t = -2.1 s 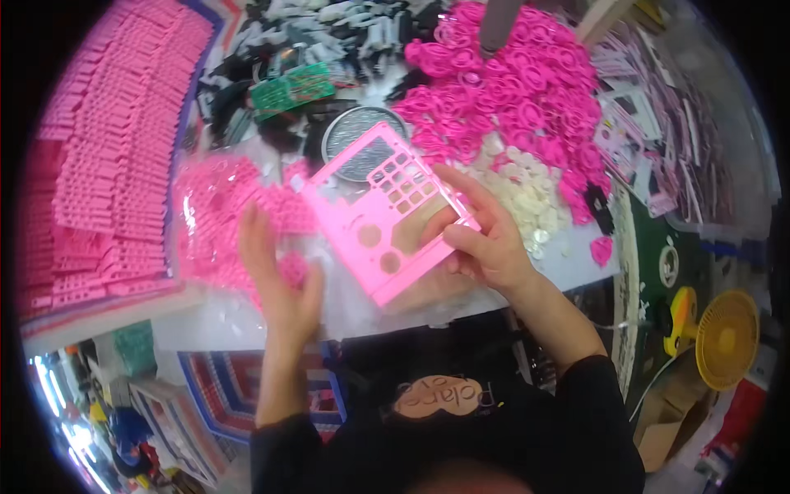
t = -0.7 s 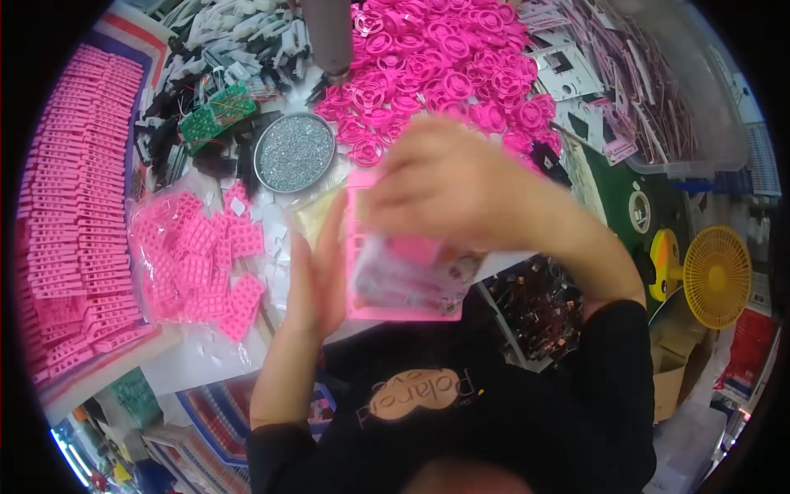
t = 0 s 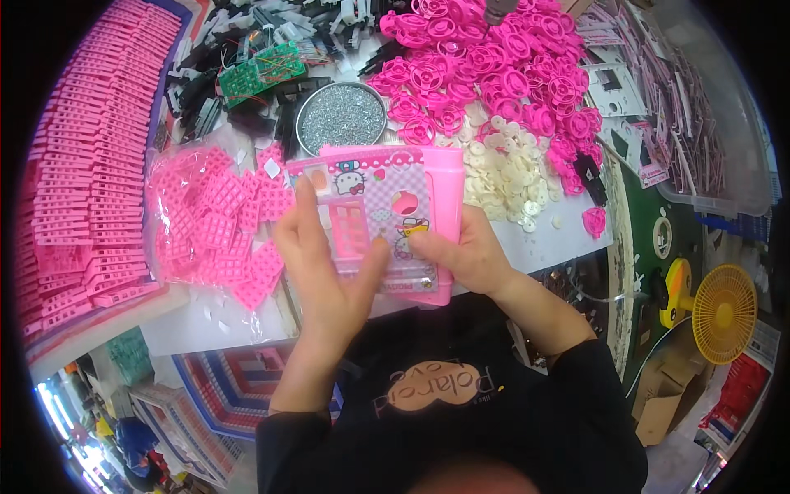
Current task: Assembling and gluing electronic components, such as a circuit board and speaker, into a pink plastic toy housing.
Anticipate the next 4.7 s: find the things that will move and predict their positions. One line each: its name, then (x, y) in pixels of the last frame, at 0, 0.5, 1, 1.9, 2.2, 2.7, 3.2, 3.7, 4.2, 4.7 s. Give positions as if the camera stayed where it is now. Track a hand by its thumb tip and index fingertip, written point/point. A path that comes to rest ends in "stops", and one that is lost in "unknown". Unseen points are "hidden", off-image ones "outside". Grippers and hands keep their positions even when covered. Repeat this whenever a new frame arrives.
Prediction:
pink plastic toy housing panel: (395, 222) (396, 217) (392, 225) (382, 230) (388, 235) (360, 209) (347, 197) (364, 186) (395, 218) (400, 220)
Hello Kitty printed card: (368, 220) (377, 231) (378, 239) (367, 241) (373, 247) (356, 224) (344, 218) (360, 201) (377, 233) hidden
left hand: (375, 247)/(292, 188) (388, 254)/(324, 186) (387, 260)/(324, 194) (380, 255)/(316, 195) (377, 263)/(325, 200) (273, 199)/(299, 184) (254, 192)/(289, 182) (294, 217)/(329, 215) (330, 252)/(331, 237) (387, 282)/(395, 249)
right hand: (413, 238)/(398, 219) (414, 240)/(400, 208) (400, 262)/(399, 223) (387, 220)/(367, 221) (390, 245)/(377, 237) (399, 255)/(386, 224) (412, 270)/(393, 246) (422, 254)/(402, 226) (442, 168)/(420, 141) (434, 223)/(420, 178)

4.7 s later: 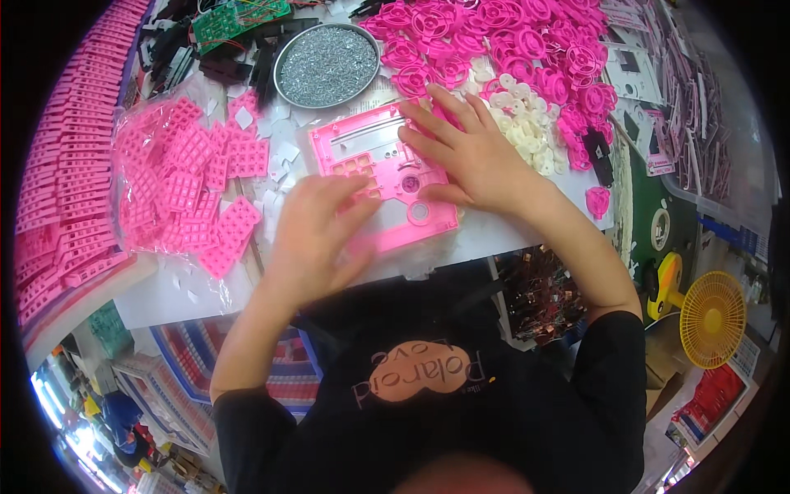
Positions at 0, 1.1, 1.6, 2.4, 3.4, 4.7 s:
small white plastic disc: hidden hidden hidden (384, 170) hidden (406, 186)
gray electric screwdriver: outside outside hidden hidden hidden (631, 165)
left hand: (367, 249)/(379, 212) (377, 253)/(383, 214) (384, 245)/(384, 210) (387, 177)/(371, 181) (373, 170)/(368, 144) (409, 218)/(404, 211)
right hand: (423, 184)/(411, 133) (412, 181)/(415, 177) (414, 194)/(418, 184) (397, 169)/(403, 159) (419, 172)/(422, 165) (476, 199)/(458, 112)

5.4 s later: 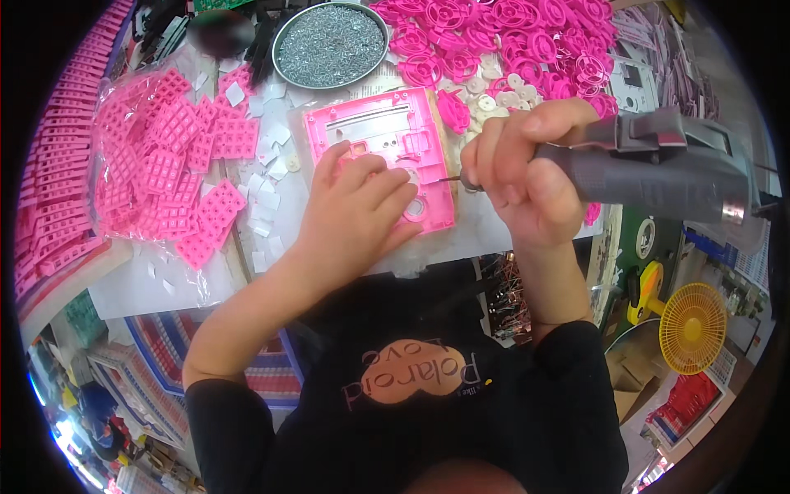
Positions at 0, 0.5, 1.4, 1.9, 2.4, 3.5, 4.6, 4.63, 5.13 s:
gray electric screwdriver: (642, 173) (584, 157) (621, 22) hidden hidden hidden hidden hidden hidden
pink keypad button piece: hidden hidden (241, 159) (328, 242) (348, 189) hidden (360, 188) stops
brown and green circuit board with wires: hidden hidden hidden hidden hidden outside (268, 116) (272, 120) (271, 148)
left hand: (407, 226)/(409, 188) (387, 220)/(401, 189) (243, 153)/(238, 139) (334, 244)/(314, 217) (297, 214)/(243, 155) outside/(212, 23) (240, 163)/(205, 134) (243, 172)/(210, 137) (249, 176)/(285, 142)
right hand: (538, 172)/(527, 108) (423, 171)/(433, 133) (544, 52)/(573, 0) (368, 250)/(342, 225) (364, 204)/(342, 162) (374, 265)/(349, 179) (308, 134)/(276, 108) (309, 138)/(278, 110) (364, 178)/(348, 170)

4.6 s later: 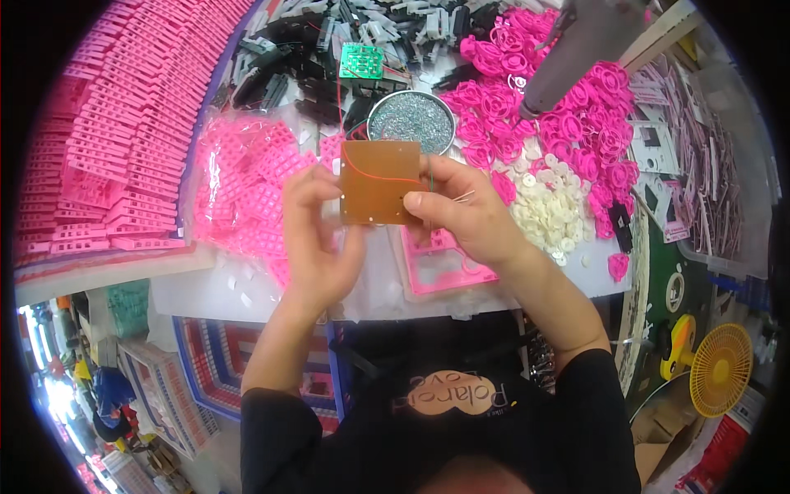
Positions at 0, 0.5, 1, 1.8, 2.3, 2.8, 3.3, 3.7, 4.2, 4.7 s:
gray electric screwdriver: (580, 47) (580, 47) (580, 47) (580, 47) (580, 47) (580, 47) (580, 47) (580, 47) (580, 47) (581, 83)
brown and green circuit board with wires: (380, 182) (370, 202) (389, 215) (478, 321) (441, 239) (433, 231) (430, 228) stops
left hand: (352, 214)/(337, 184) (354, 218)/(378, 199) (387, 235)/(399, 203) (443, 330)/(458, 314) (429, 317)/(435, 277) (390, 273)/(387, 252) (415, 267)/(418, 237) (428, 285)/(428, 243) (400, 130)/(394, 124) (404, 106)/(393, 102)
right hand: (407, 197)/(384, 175) (436, 232)/(424, 226) (439, 212)/(433, 196) (499, 343)/(480, 271) (448, 237)/(429, 213) (436, 228)/(428, 201) (438, 221)/(432, 186) (448, 261)/(435, 228) (442, 270)/(433, 235) (556, 4)/outside

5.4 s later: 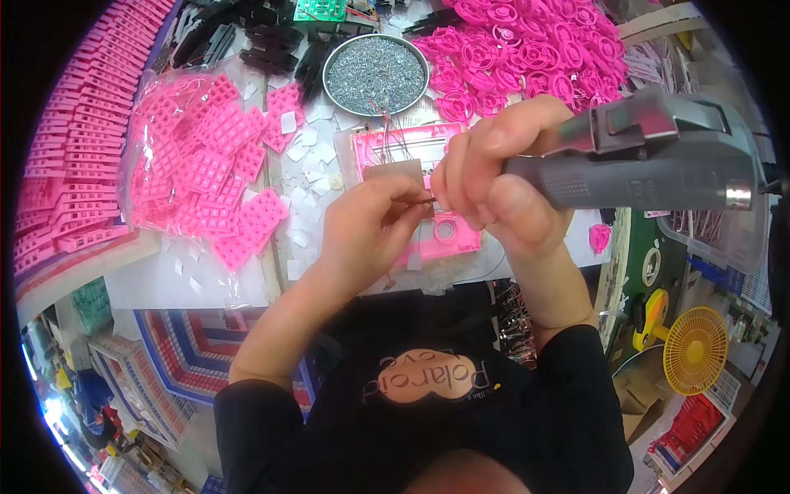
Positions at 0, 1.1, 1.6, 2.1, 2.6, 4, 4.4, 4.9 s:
gray electric screwdriver: (636, 167) (560, 121) (513, 133) (583, 157) (570, 137) (546, 182) (492, 118) (465, 97)
left hand: (421, 209)/(418, 189) (375, 78)/(353, 87) (405, 215)/(396, 212) (407, 202)/(401, 200) (365, 85)/(353, 75) (391, 223)/(386, 213) (361, 224)/(347, 208) (419, 266)/(416, 252)
right hand: (510, 199)/(499, 122) (433, 145)/(443, 111) (402, 159)/(408, 142) (447, 186)/(452, 128) (436, 163)/(439, 117) (402, 219)/(403, 165) (357, 167)/(363, 134) (349, 160)/(355, 131)

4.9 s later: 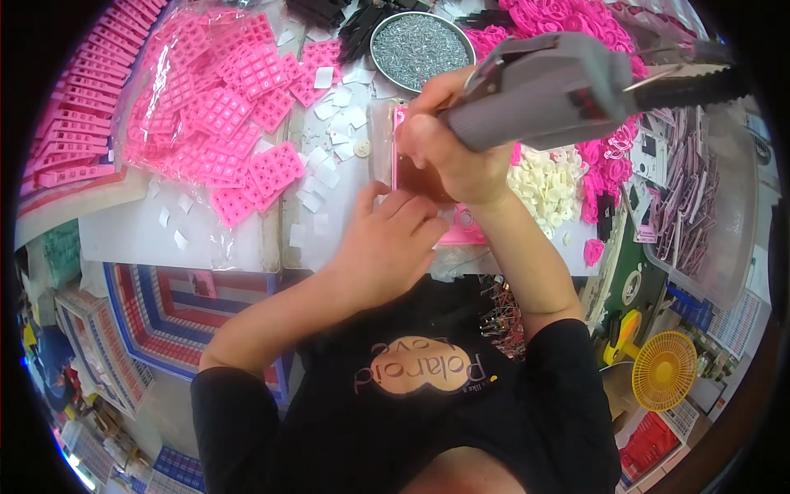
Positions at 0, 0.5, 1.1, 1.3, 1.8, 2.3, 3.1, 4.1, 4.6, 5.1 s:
gray electric screwdriver: (537, 96) (544, 76) (544, 76) (544, 76) (544, 76) (544, 76) hidden hidden hidden hidden
left hand: (432, 249)/(435, 234) (422, 196)/(412, 190) (408, 207)/(406, 196) (408, 209)/(407, 199) (401, 203)/(406, 198) (401, 205)/(404, 200) (423, 207)/(422, 201) (405, 207)/(417, 192) (392, 175)/(393, 155) (371, 247)/(368, 208)
right hand: (406, 124)/(420, 97) (433, 206)/(423, 168) (431, 197)/(428, 187) (430, 197)/(427, 188) (431, 200)/(431, 189) (431, 196)/(429, 190) (438, 215)/(444, 192) (428, 231)/(425, 218) (437, 244)/(427, 225) (434, 246)/(426, 219)

